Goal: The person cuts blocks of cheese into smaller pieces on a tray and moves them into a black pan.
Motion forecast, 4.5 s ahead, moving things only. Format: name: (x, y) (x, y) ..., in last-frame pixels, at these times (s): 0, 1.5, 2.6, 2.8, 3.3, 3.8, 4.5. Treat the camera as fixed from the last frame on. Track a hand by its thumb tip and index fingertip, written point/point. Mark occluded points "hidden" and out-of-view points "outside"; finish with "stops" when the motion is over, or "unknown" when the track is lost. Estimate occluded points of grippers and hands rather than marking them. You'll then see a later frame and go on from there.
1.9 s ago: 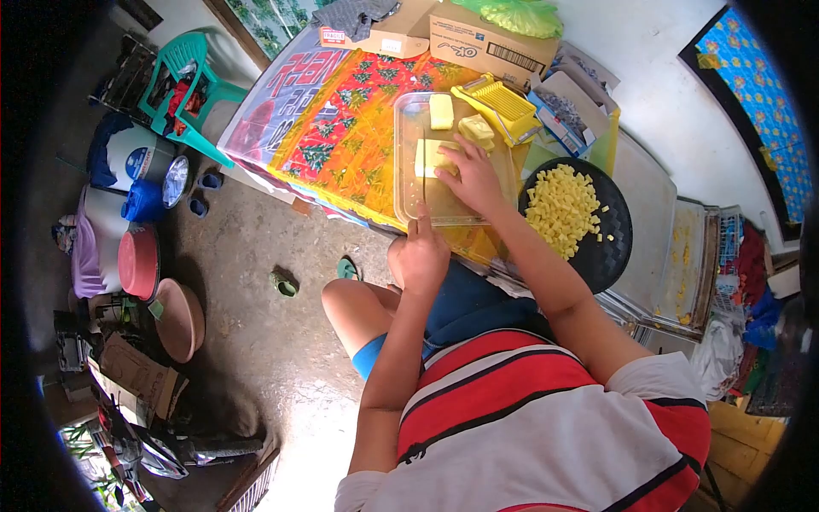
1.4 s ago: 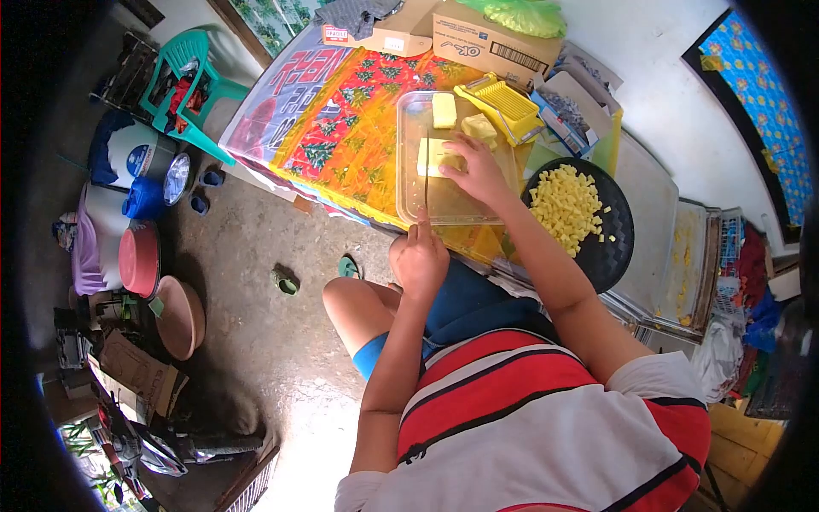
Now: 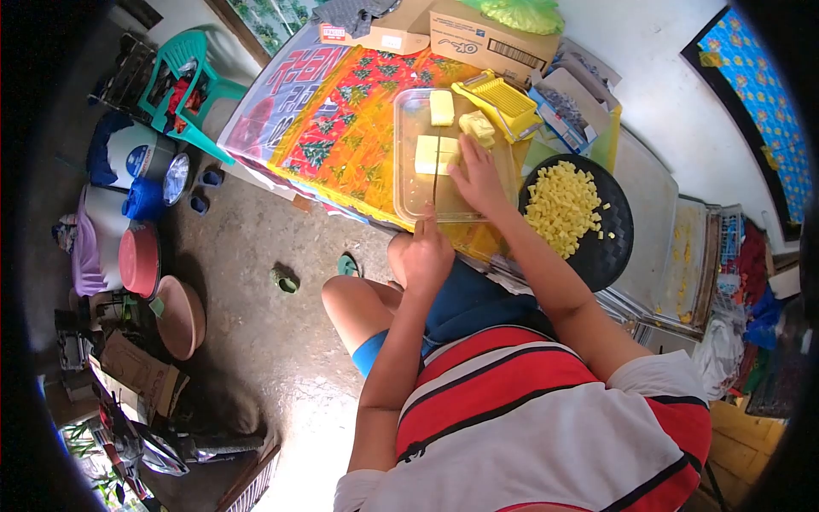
left hand: (439, 232)/(428, 205) (453, 233)/(439, 200) (454, 232)/(441, 199) (454, 233)/(441, 199) (455, 234)/(440, 200) (463, 231)/(437, 201) (443, 234)/(433, 201)
right hand: (450, 167)/(460, 135) (464, 161)/(465, 140) (467, 159)/(458, 135) (470, 159)/(457, 137) (473, 163)/(457, 140) (474, 161)/(457, 139) (468, 153)/(459, 133)

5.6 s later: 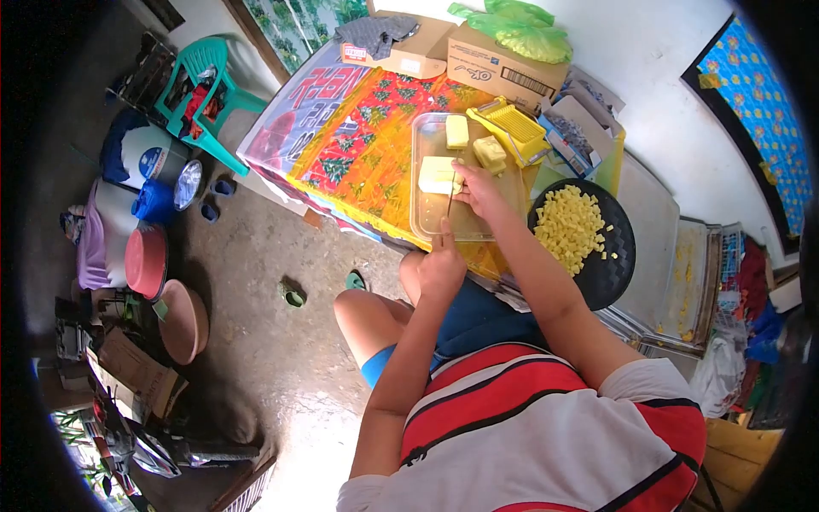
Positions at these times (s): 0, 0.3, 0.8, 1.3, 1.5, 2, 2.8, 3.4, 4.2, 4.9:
kitchen knife: (450, 200) (450, 201) (452, 200) (452, 204) (452, 204) (452, 206) (454, 208) (456, 208) (465, 210) (467, 212)
large cheese block: (439, 175) (440, 176) (441, 178) (441, 180) (442, 180) (443, 181) (444, 181) (444, 180) (454, 181) (456, 180)
left hand: (453, 250)/(442, 220) (453, 253)/(441, 220) (454, 251)/(443, 219) (452, 255)/(444, 226) (451, 256)/(443, 226) (453, 257)/(443, 228) (452, 261)/(443, 229) (455, 250)/(447, 227) (459, 251)/(457, 230) (461, 248)/(458, 227)
right hand: (454, 162)/(449, 169) (460, 160)/(451, 168) (461, 153)/(452, 170) (457, 156)/(451, 170) (458, 157)/(452, 171) (460, 159)/(454, 173) (465, 158)/(458, 171) (458, 166)/(455, 173) (469, 171)/(467, 176) (471, 174)/(471, 177)

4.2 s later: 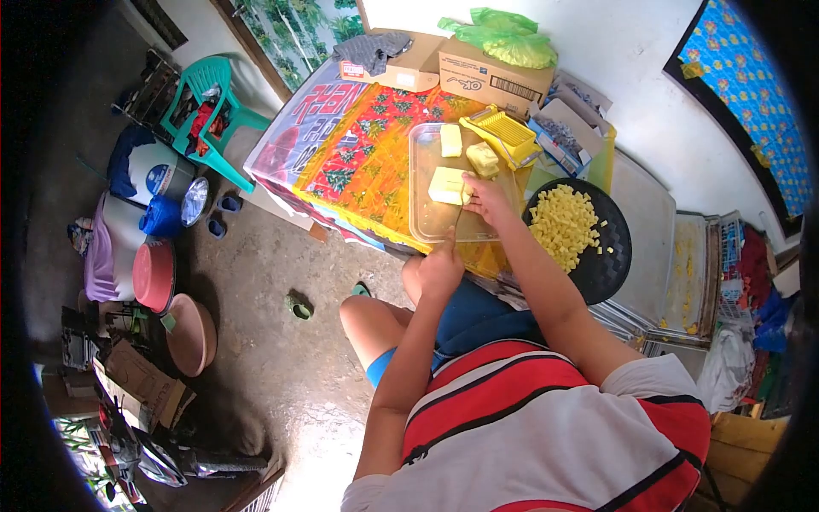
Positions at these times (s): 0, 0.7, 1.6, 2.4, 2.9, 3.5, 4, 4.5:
kitchen knife: (459, 211) (462, 214) (463, 211) (451, 200) (418, 195) (429, 195) stops
left hand: (456, 250)/(453, 230) (458, 248)/(455, 228) (458, 251)/(454, 229) (443, 238)/(441, 218) (419, 236)/(413, 218) (427, 238)/(420, 219) stops
right hand: (463, 175)/(461, 180) (465, 179)/(465, 181) (483, 180)/(486, 181) (471, 199)/(478, 172) (446, 202)/(457, 158) (442, 200)/(444, 156) stops

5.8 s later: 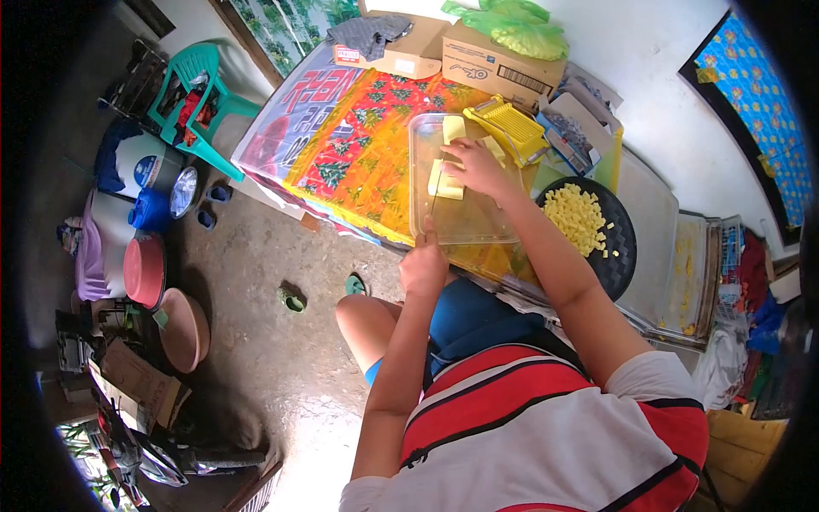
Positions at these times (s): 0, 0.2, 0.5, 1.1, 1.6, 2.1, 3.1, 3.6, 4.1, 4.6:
kitchen knife: (434, 200) (434, 199) (433, 199) (433, 201) (432, 202) (431, 202) (443, 205) (449, 206) (445, 206) (438, 209)
right hand: (445, 170)/(443, 153) (460, 158)/(448, 155) (460, 159)/(446, 157) (459, 159)/(445, 158) (458, 161)/(446, 162) (456, 162)/(446, 164) (489, 158)/(450, 164) (501, 155)/(453, 158) (487, 155)/(448, 162) (451, 181)/(452, 176)

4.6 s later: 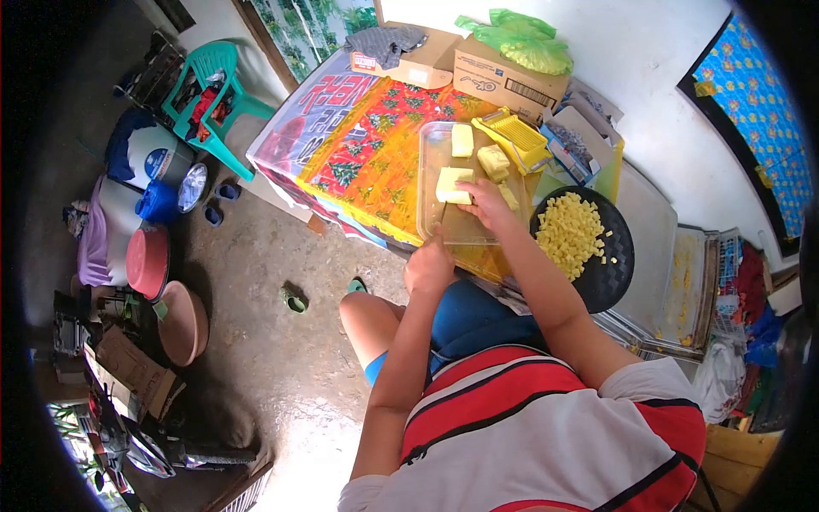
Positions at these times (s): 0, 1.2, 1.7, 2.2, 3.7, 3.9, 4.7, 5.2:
kitchen knife: (444, 210) (431, 202) (436, 197) (427, 199) (459, 207) (459, 208) stops
left hand: (441, 244)/(437, 228) (429, 233)/(422, 216) (430, 226)/(426, 212) (426, 225)/(425, 208) (458, 251)/(449, 230) (458, 253)/(451, 229) stops
right hand: (458, 184)/(459, 180) (460, 186)/(465, 179) (452, 183)/(462, 153) (432, 187)/(424, 149) (468, 210)/(474, 177) (467, 211)/(474, 178) (465, 211)/(473, 178) (463, 222)/(469, 173)

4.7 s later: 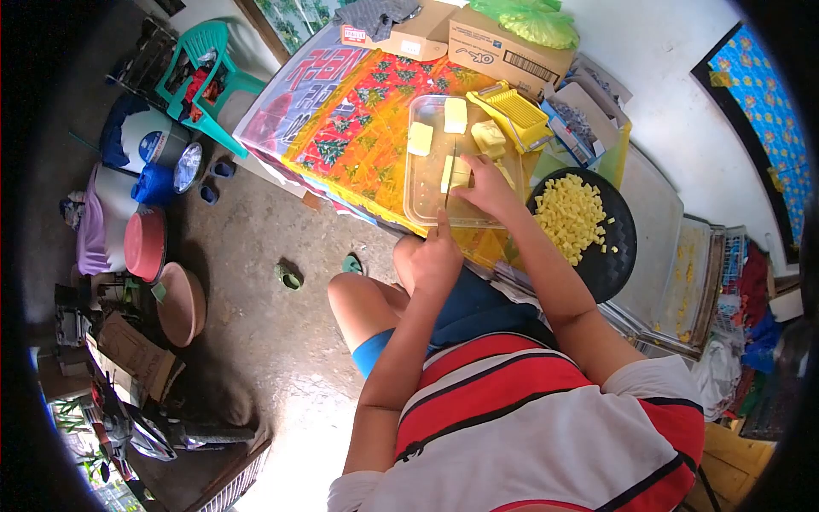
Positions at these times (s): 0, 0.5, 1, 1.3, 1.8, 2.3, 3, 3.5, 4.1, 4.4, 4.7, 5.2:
kitchen knife: (448, 189) (446, 194) (445, 195) (444, 195) (447, 193) (445, 194) (443, 193) (443, 194) (445, 192) (455, 184) (454, 186) (435, 175)
large cheese block: (457, 175) (455, 176) (455, 175) (456, 175) (462, 166) (463, 167) (460, 168) (461, 170) (463, 169) (472, 160) (488, 170) (471, 188)
rectangular cheese slice: hidden hidden hidden hidden hidden hidden hidden hidden hidden hidden (456, 163) (427, 156)
left hand: (446, 240)/(439, 213) (443, 241)/(438, 216) (441, 243)/(437, 215) (439, 241)/(431, 211) (441, 246)/(436, 214) (438, 250)/(434, 218) (433, 250)/(430, 216) (433, 251)/(430, 217) (435, 249)/(432, 211) (441, 231)/(439, 196) (449, 227)/(446, 204) (433, 211)/(431, 195)
right hand: (455, 191)/(465, 156) (453, 204)/(460, 151) (450, 205)/(455, 155) (450, 187)/(463, 142) (463, 138)/(453, 144) (461, 142)/(454, 145) (462, 143)/(453, 146) (463, 145)/(454, 146) (466, 145)/(457, 146) (475, 138)/(467, 140) (486, 144)/(483, 147) (449, 172)/(469, 178)

